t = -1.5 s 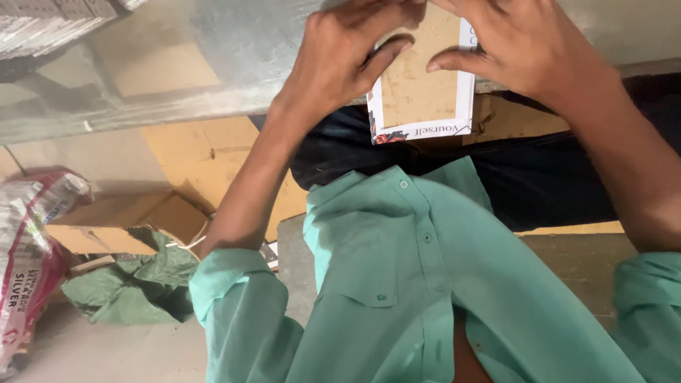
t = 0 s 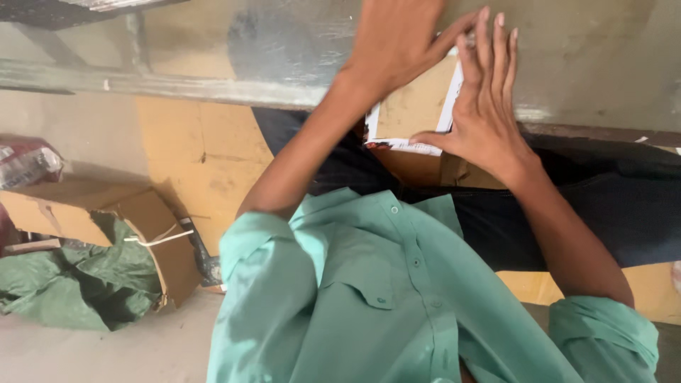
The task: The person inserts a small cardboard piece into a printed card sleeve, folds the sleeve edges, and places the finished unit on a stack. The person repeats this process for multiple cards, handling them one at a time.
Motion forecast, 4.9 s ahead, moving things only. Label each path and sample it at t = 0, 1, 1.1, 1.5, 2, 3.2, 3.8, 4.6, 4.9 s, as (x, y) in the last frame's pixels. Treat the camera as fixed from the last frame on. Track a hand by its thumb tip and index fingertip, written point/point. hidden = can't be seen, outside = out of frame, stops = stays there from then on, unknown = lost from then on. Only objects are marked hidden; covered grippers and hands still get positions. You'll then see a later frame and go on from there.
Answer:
printed card with cardboard insert: (413, 90) outside outside outside stops
right hand: (418, 140)/(473, 37) (456, 95)/(509, 17) (456, 99)/(508, 18) (462, 106)/(507, 34) (464, 121)/(510, 48) (463, 62)/outside outside outside outside

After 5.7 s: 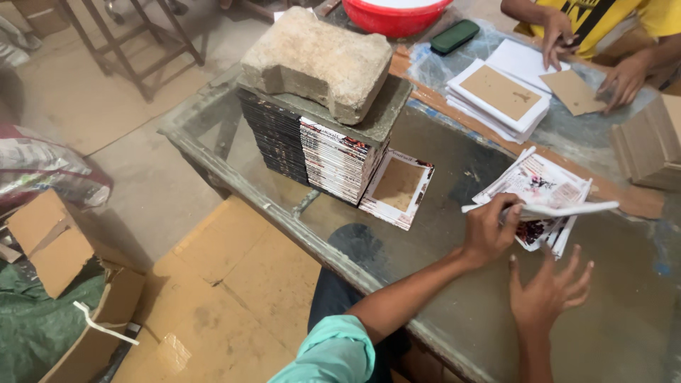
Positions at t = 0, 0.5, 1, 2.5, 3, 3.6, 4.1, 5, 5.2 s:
printed card with cardboard insert: (541, 210) (542, 310) (533, 357) (534, 342) (528, 333) (515, 338) (556, 335) (538, 342) (550, 327)
left hand: (520, 206)/(520, 200) (573, 247)/(570, 245) (508, 341)/(556, 350) (510, 330)/(531, 325) (517, 338)/(505, 285) (517, 295)/(502, 282) (547, 298)/(558, 267) (515, 316)/(552, 317) (521, 305)/(559, 294)
right hand: (517, 260)/(558, 247) (563, 336)/(564, 321) (570, 365)/(583, 331) (527, 342)/(552, 311) (525, 343)/(593, 330) (514, 345)/(546, 310) (555, 347)/(546, 337) (568, 347)/(588, 326) (572, 329)/(590, 313)

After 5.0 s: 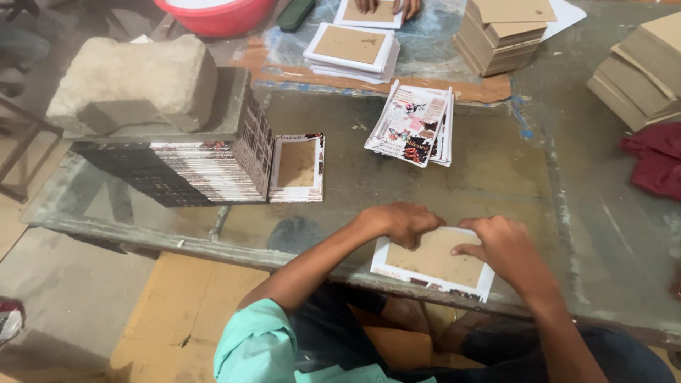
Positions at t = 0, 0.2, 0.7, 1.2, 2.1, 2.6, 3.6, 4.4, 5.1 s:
printed card with cardboard insert: (436, 261) (441, 242) (436, 261) (429, 247) (439, 243) (432, 254) (430, 261) (420, 263) (421, 263)
left hand: (412, 249)/(440, 233) (415, 236)/(438, 211) (412, 260)/(424, 245) (416, 253)/(427, 231) (428, 234)/(417, 244) (419, 209)/(434, 223) (417, 213)/(423, 218) (406, 228)/(417, 209) (415, 250)/(422, 232)
right hand: (455, 253)/(463, 227) (453, 236)/(462, 215) (448, 261)/(453, 254) (428, 272)/(468, 240) (459, 267)/(515, 234) (478, 232)/(467, 244) (461, 229)/(457, 234) (441, 240)/(443, 233) (425, 267)/(427, 225)

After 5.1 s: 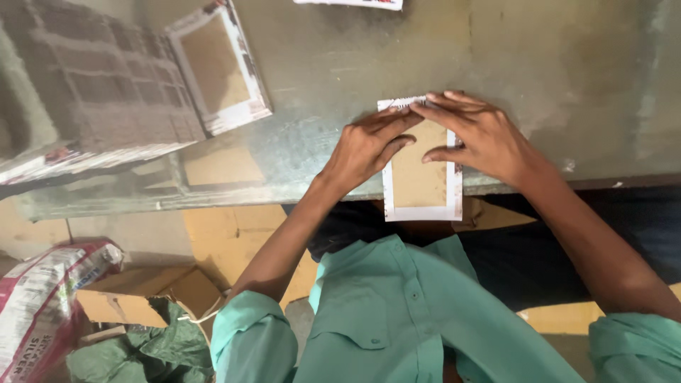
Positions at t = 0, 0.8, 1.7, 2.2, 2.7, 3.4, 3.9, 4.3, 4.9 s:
printed card with cardboard insert: (419, 160) (413, 158) (405, 173) (446, 145) (434, 173) (450, 155) (446, 157) (445, 158) (442, 161)
left hand: (409, 143)/(414, 117) (441, 64)/(458, 10) (403, 111)/(397, 114) (412, 113)/(423, 109) (401, 113)/(414, 134) (391, 120)/(378, 110) (389, 124)/(374, 122) (379, 121)/(376, 115) (377, 133)/(374, 117)
right hand: (426, 162)/(418, 105) (413, 160)/(457, 75) (425, 188)/(480, 108) (470, 114)/(457, 104) (495, 86)/(467, 90) (501, 71)/(480, 89) (500, 71)/(478, 87) (495, 74)/(472, 90) (491, 75)/(468, 91)

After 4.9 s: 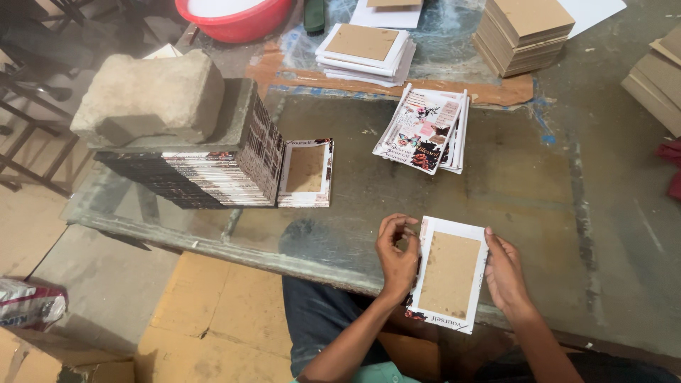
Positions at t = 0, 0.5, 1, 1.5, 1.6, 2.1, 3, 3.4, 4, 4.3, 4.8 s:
printed card with cardboard insert: (449, 276) (449, 275) (444, 270) (451, 262) (449, 258) (433, 246) (435, 276) (429, 269) (417, 274) (420, 269) (249, 144)
left hand: (412, 236)/(415, 223) (413, 236)/(412, 223) (412, 224)/(414, 214) (426, 212)/(433, 227) (423, 211)/(421, 228) (430, 201)/(431, 201) (433, 261)/(442, 250) (454, 215)/(469, 202) (498, 241)/(518, 221) (459, 209)/(449, 201) (305, 192)/(294, 168)
right hand: (490, 232)/(473, 237) (491, 232)/(475, 239) (483, 229)/(467, 235) (488, 224)/(476, 226) (481, 229)/(474, 225) (472, 231)/(468, 214) (450, 279)/(458, 232) (447, 268)/(454, 240) (431, 272)/(495, 230) (422, 302)/(451, 235) (433, 265)/(482, 229)

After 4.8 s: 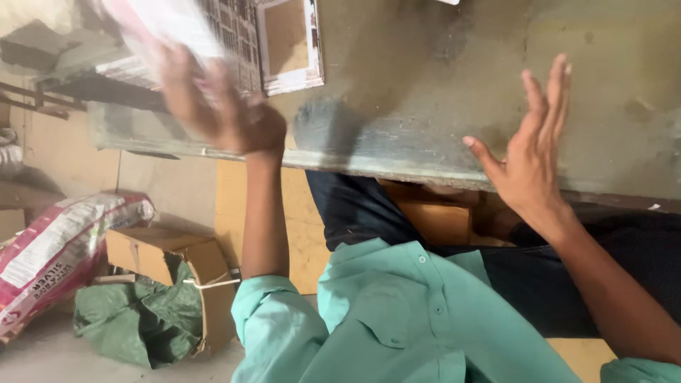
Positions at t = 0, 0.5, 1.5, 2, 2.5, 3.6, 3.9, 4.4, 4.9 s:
printed card with cardboard insert: (170, 37) (296, 46) stops
printed card with cardboard insert: outside outside (418, 168) (436, 97) (430, 106) (408, 102) stops
printed card with cardboard insert: hidden hidden (425, 168) hidden hidden (426, 102) hidden hidden hidden
left hand: (259, 94)/(222, 66) (462, 9)/outside (391, 123)/(408, 108) (431, 165)/(450, 132) (471, 168)/(475, 141) (421, 212)/(404, 144) (410, 192)/(418, 162) (415, 182)/(418, 162) (420, 170)/(416, 161)
right hand: (463, 142)/(536, 80) (473, 148)/(514, 91) (491, 159)/(492, 139) (526, 83)/(508, 68) (498, 91)/(507, 71) (424, 188)/(430, 163) (421, 189)/(435, 162) (434, 171)/(434, 160) (449, 157)/(445, 160)

